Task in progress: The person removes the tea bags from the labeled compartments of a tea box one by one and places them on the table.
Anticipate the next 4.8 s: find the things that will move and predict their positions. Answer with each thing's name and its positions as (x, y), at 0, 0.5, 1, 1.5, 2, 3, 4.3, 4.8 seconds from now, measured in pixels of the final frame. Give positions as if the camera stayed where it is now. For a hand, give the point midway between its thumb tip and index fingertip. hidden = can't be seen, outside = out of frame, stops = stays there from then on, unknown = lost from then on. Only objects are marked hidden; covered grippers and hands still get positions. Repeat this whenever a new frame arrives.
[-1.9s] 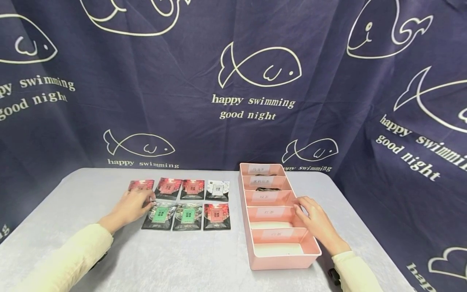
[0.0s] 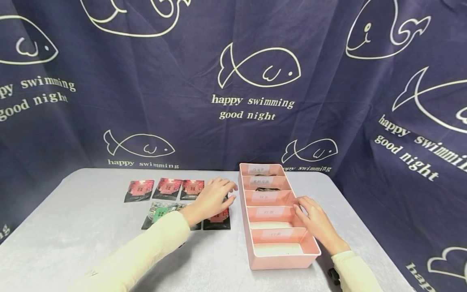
green-label tea bag: (267, 189) (267, 189) (267, 189) (267, 189) (267, 189) (269, 188) (264, 183) (258, 176)
left hand: (240, 194) (254, 186) (263, 184) (266, 186) (267, 189) (265, 191) (263, 179) (259, 169)

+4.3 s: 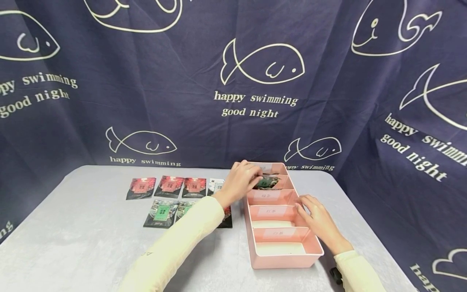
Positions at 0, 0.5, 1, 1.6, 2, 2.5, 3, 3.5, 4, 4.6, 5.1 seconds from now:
green-label tea bag: (267, 182) (261, 175) (248, 179) (218, 185) (193, 191) (165, 200) (143, 204) (129, 211) stops
left hand: (266, 178) (262, 168) (250, 171) (217, 178) (190, 185) (161, 192) (138, 194) (124, 199) (122, 199) (127, 197) (128, 198)

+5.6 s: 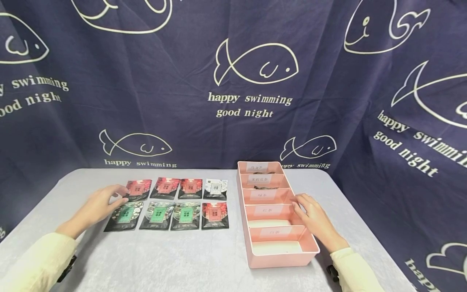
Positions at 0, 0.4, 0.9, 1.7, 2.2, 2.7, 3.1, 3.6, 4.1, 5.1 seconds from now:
green-label tea bag: (260, 187) (260, 187) (260, 187) (260, 187) (260, 187) (260, 187) (260, 187) (260, 187) (263, 188) (267, 180)
left hand: (130, 197) (151, 195) (177, 196) (219, 195) (245, 190) (259, 185) (262, 190) (262, 190) (263, 189) (265, 177)

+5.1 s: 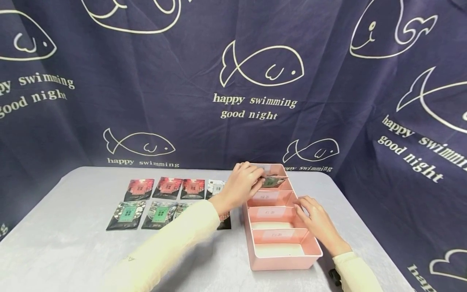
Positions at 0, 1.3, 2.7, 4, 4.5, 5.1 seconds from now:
green-label tea bag: (271, 182) (227, 200) (228, 255) (224, 248) stops
left hand: (268, 179) (221, 198) (221, 249) (218, 234) (218, 233) (226, 218)

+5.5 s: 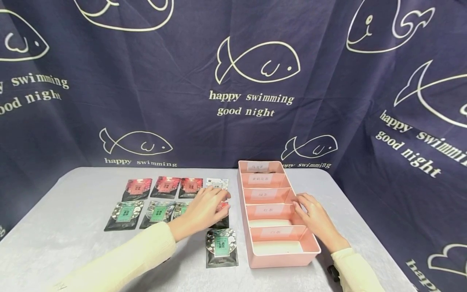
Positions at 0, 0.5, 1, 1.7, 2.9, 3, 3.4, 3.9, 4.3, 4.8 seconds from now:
left hand: (233, 203) (242, 187) (249, 177) (257, 173) (259, 175) (259, 175) (258, 173) (256, 170) (255, 165) (257, 159)

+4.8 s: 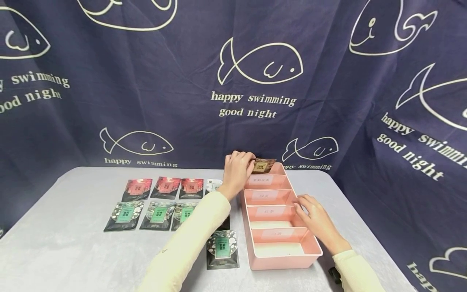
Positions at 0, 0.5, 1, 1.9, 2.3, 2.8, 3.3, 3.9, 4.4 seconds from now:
brown tea bag with yellow label: (262, 166) (260, 170) (251, 179) (210, 207) (194, 224) (188, 243) (185, 249) stops
left hand: (259, 160) (256, 163) (246, 172) (203, 199) (189, 213) (182, 229) (179, 236) (180, 236) (179, 232)

